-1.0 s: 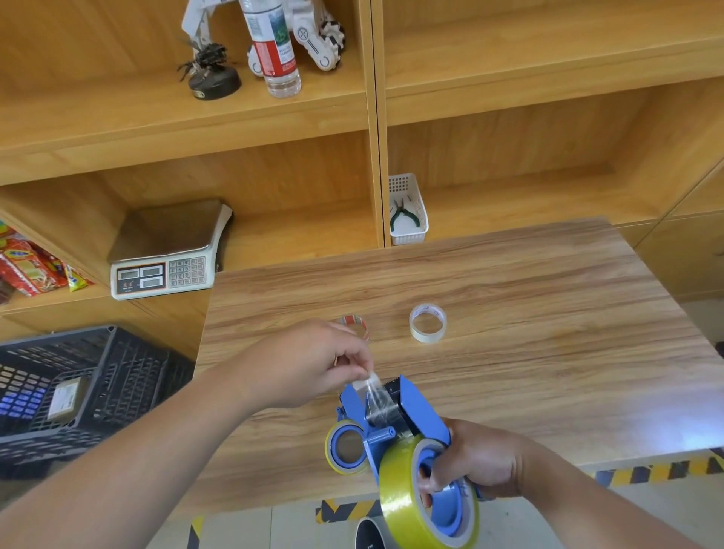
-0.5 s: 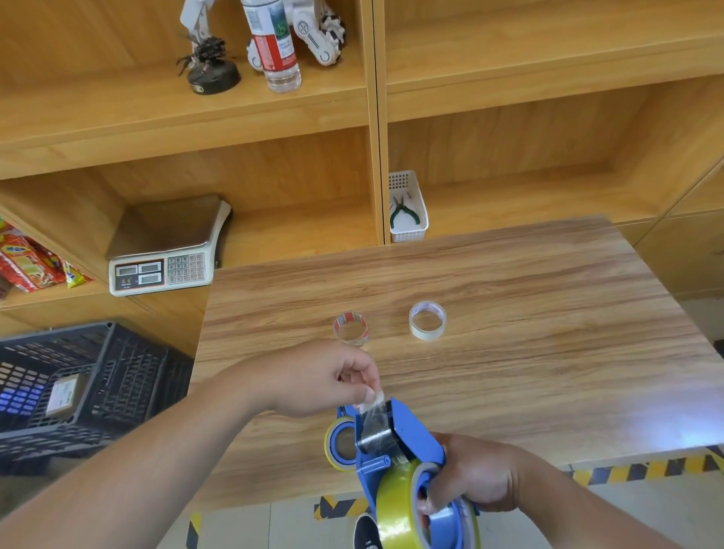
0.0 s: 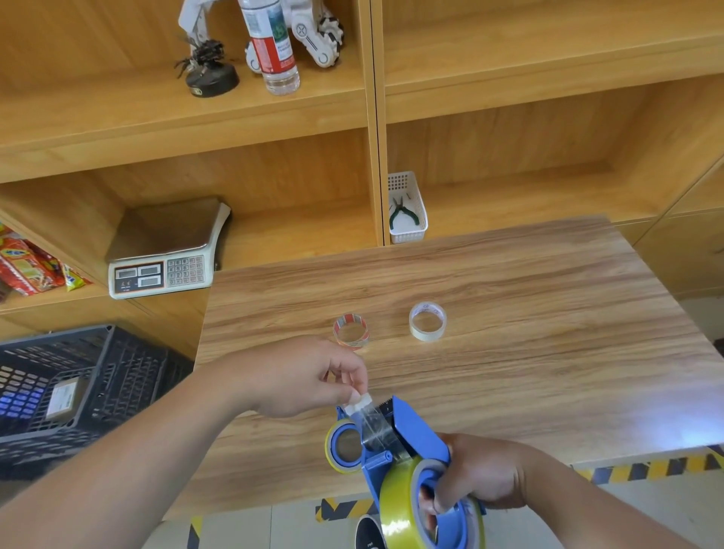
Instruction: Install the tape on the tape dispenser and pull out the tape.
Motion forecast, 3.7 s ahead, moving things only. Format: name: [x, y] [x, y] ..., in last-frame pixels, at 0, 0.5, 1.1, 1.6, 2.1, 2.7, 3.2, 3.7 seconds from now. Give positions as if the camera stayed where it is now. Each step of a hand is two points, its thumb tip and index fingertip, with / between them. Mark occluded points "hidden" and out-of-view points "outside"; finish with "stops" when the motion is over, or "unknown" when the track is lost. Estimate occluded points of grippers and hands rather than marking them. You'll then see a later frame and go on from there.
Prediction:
blue tape dispenser with yellow tape roll: [413, 482] [404, 490] [404, 481] [433, 437] [447, 431] [440, 422] stops
left hand: [360, 391]/[363, 396] [376, 399]/[379, 409] [384, 410]/[396, 409] [379, 383]/[389, 398] [431, 440]/[423, 432] [427, 428]/[419, 428] [421, 428]/[418, 429] [416, 428]/[407, 426]
right hand: [442, 509]/[430, 496] [428, 514]/[398, 493] [422, 490]/[387, 456] [445, 458]/[431, 437] [454, 441]/[453, 409] [451, 428]/[451, 408] [449, 430]/[451, 405] [447, 429]/[456, 399]

